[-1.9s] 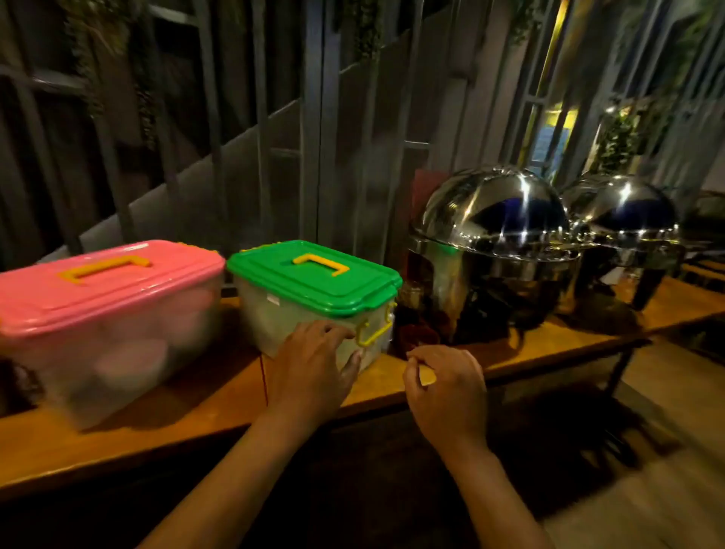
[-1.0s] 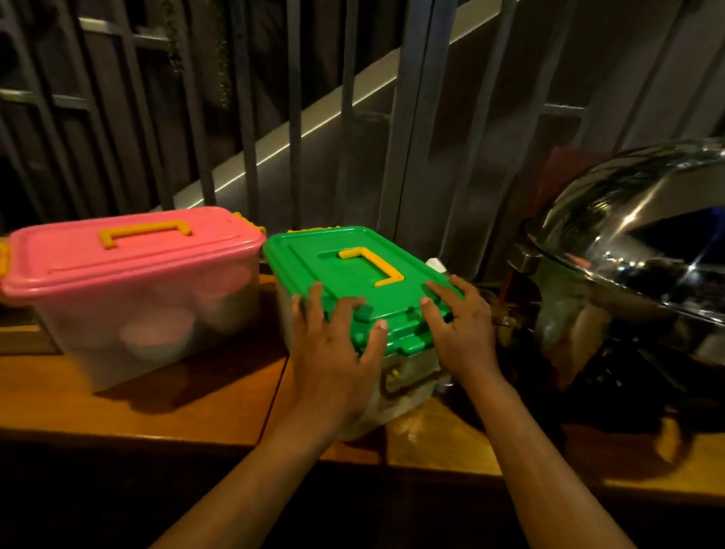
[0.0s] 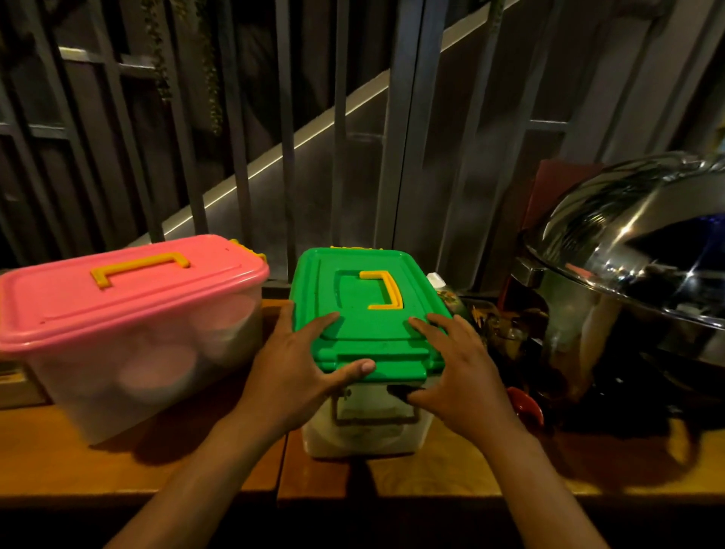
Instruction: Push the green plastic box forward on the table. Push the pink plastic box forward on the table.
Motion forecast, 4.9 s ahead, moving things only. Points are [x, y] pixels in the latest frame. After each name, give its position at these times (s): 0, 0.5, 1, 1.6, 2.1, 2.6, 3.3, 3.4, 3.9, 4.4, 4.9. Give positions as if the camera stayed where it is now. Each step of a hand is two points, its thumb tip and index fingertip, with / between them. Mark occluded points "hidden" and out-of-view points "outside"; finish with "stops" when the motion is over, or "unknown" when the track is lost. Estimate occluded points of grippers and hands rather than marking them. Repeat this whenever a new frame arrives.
plastic box with green lid: [368, 334] [369, 324] [368, 323] [400, 316] stops
plastic box with pink lid: [138, 323] [138, 323] [138, 323] [138, 323] [159, 311] [152, 321] [214, 325] [220, 324] [230, 323] stops
left hand: [367, 364]/[338, 313] [364, 343]/[337, 301] [257, 330]/[259, 303] outside outside/[20, 269] [14, 293]/[30, 272] [113, 303]/[101, 283] [120, 301]/[109, 281] [123, 298]/[115, 280] outside outside
right hand: [395, 389]/[415, 315] [393, 372]/[412, 305] [319, 346]/[342, 296] outside/[24, 294] outside/[15, 299] outside/[36, 311] [132, 365]/[195, 309] [140, 361]/[201, 308] [158, 334]/[209, 310] outside/[19, 296] outside

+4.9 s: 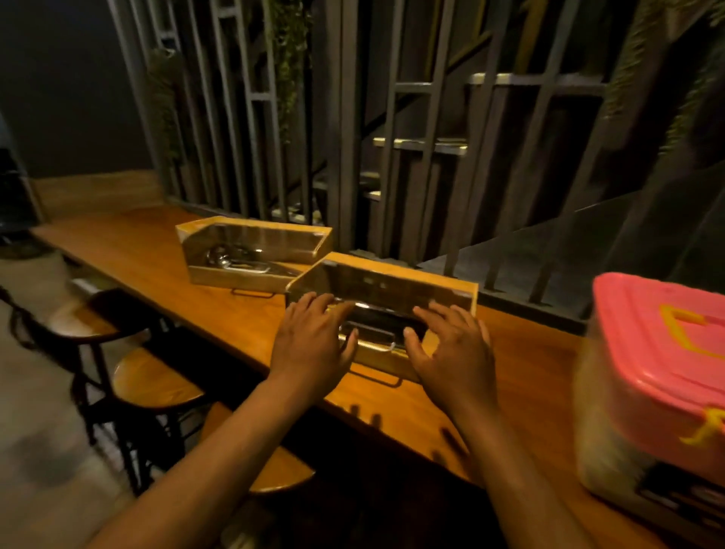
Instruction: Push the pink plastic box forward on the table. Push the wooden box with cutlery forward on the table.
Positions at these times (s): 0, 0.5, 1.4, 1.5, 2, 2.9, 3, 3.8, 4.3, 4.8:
wooden box with black chopsticks: [383, 317] [383, 317] [388, 327] [392, 328] [426, 342] [500, 366] [498, 367] [554, 376] stops
left hand: [358, 331]/[353, 300] [299, 286]/[297, 273] [303, 272]/[298, 265] [314, 277]/[312, 280] [360, 308]/[358, 307] [456, 339]/[439, 335] [457, 339]/[440, 335] [281, 299]/[279, 273] [195, 269]/[195, 247] [174, 238]/[177, 223]
right hand: [409, 328]/[414, 306] [336, 309]/[351, 290] [307, 319]/[346, 293] [312, 324]/[345, 295] [375, 353]/[408, 316] [484, 396]/[519, 349] [485, 397]/[520, 350] [322, 299]/[341, 279] [222, 269]/[242, 256] [195, 244]/[211, 230]

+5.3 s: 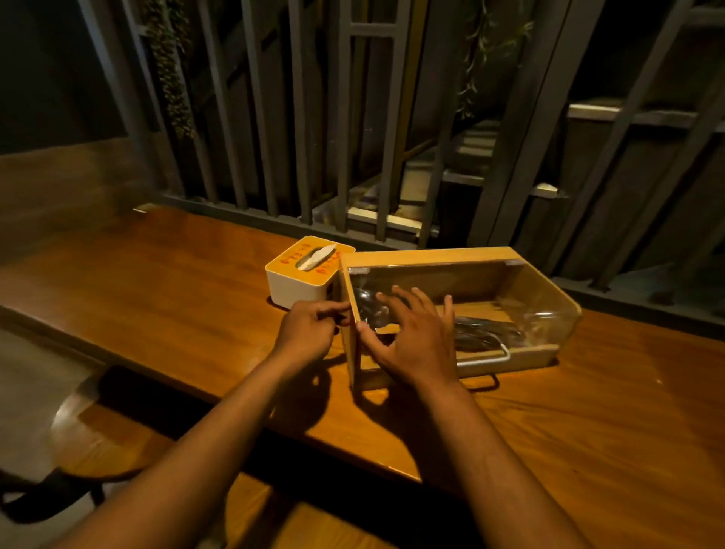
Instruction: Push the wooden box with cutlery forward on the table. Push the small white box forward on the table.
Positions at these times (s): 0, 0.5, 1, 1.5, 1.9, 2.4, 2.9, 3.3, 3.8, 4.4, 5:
wooden box with metal cutlery: [453, 317] [432, 320] [443, 326] [546, 366] [619, 385] [661, 396] [684, 401] [709, 407] stops
small white tissue box with orange top: [308, 273] [308, 273] [308, 273] [308, 273] [308, 273] [308, 273] [308, 273] [308, 273] [319, 275] [348, 302] [520, 387]
left hand: [328, 318]/[350, 305] [363, 292]/[351, 286] [434, 340]/[405, 324] [605, 404]/[549, 371] outside/[667, 402] outside outside/[709, 399] [507, 389]/[485, 346] [299, 270]/[280, 266] [329, 291]/[323, 278] [503, 363]/[481, 333]
right hand: [359, 323]/[380, 293] [401, 353]/[425, 307] [480, 395]/[502, 335] [674, 477]/[689, 399] outside outside outside [582, 395]/[575, 351] [347, 336]/[358, 308] [348, 333]/[381, 288] [554, 432]/[567, 384]

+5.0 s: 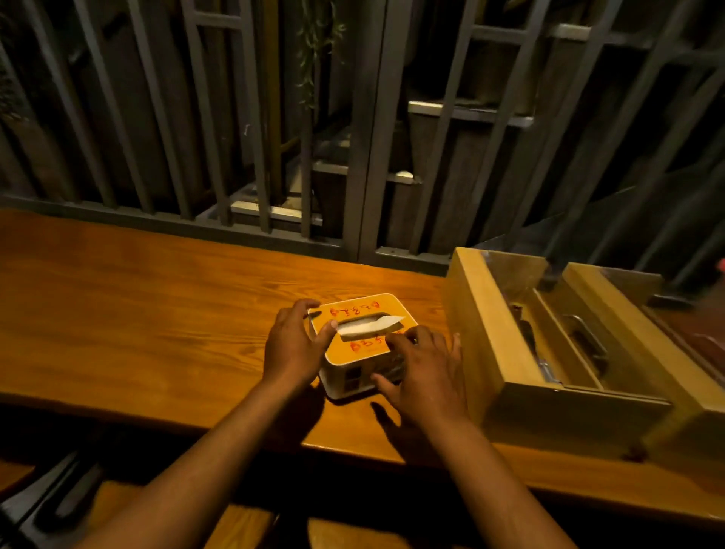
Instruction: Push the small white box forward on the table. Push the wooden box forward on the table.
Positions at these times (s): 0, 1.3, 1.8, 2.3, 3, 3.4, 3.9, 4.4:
wooden box with metal cutlery: [538, 351] [538, 351] [538, 351] [538, 351] [499, 328] [495, 323] [490, 309] [497, 310]
small white tissue box with orange top: [362, 343] [399, 273] [401, 265] stops
left hand: [338, 323]/[323, 300] [385, 286]/[380, 252] [387, 279]/[381, 247] [404, 278]/[400, 250] [580, 397]/[544, 343] [560, 379]/[530, 325] [532, 350]/[510, 304] [538, 351]/[512, 305]
right hand: [374, 371]/[389, 332] [415, 308]/[422, 265] [415, 301]/[422, 258] [429, 271]/[434, 242] [587, 408]/[590, 341] [569, 385]/[573, 324] [542, 355]/[552, 303] [550, 356]/[556, 305]

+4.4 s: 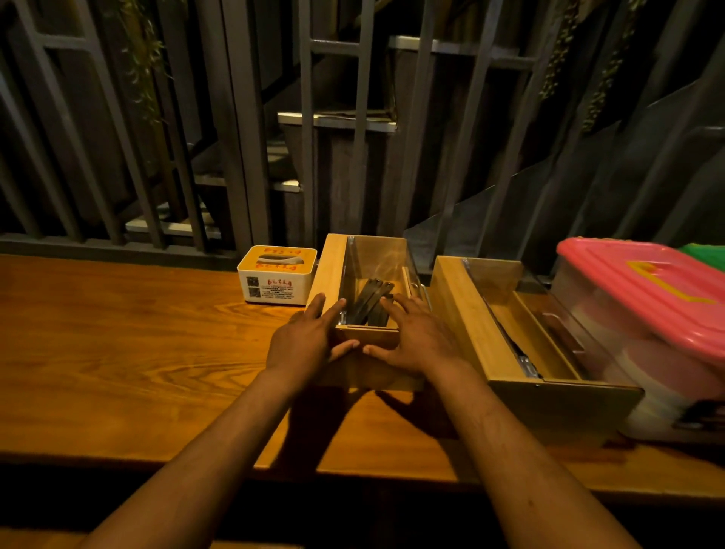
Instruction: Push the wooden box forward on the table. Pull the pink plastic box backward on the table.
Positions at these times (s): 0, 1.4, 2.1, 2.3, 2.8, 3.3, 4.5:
plastic box with pink lid: [651, 328] [651, 328] [651, 328] [651, 328] [602, 321] [587, 313] [628, 293]
wooden box with black chopsticks: [523, 343] [490, 320] [498, 314] stops
wooden box with metal cutlery: [365, 306] [342, 303] stops
left hand: [357, 340]/[341, 298] [522, 353]/[495, 323] [511, 342]/[497, 311] [547, 334]/[538, 308] outside outside/[705, 307] [722, 304]/[693, 278]
right hand: [365, 343]/[382, 295] [530, 365]/[530, 314] [528, 357]/[526, 307] [581, 328]/[574, 293] outside outside [721, 330]/[702, 266]

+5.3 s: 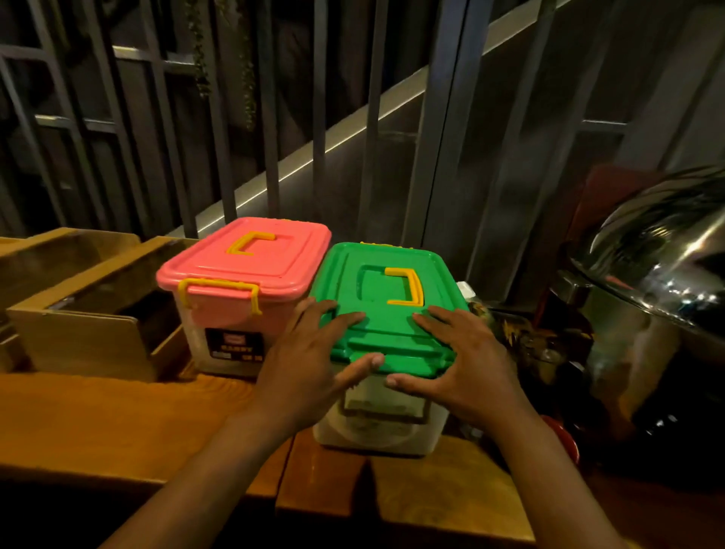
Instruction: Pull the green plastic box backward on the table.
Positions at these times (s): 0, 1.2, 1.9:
plastic box with green lid: [385, 331] [382, 296] [383, 295]
left hand: [376, 355]/[361, 315] [373, 304]/[361, 273] [400, 294]/[390, 269]
right hand: [394, 380]/[415, 314] [386, 318]/[405, 276] [445, 290]/[455, 273]

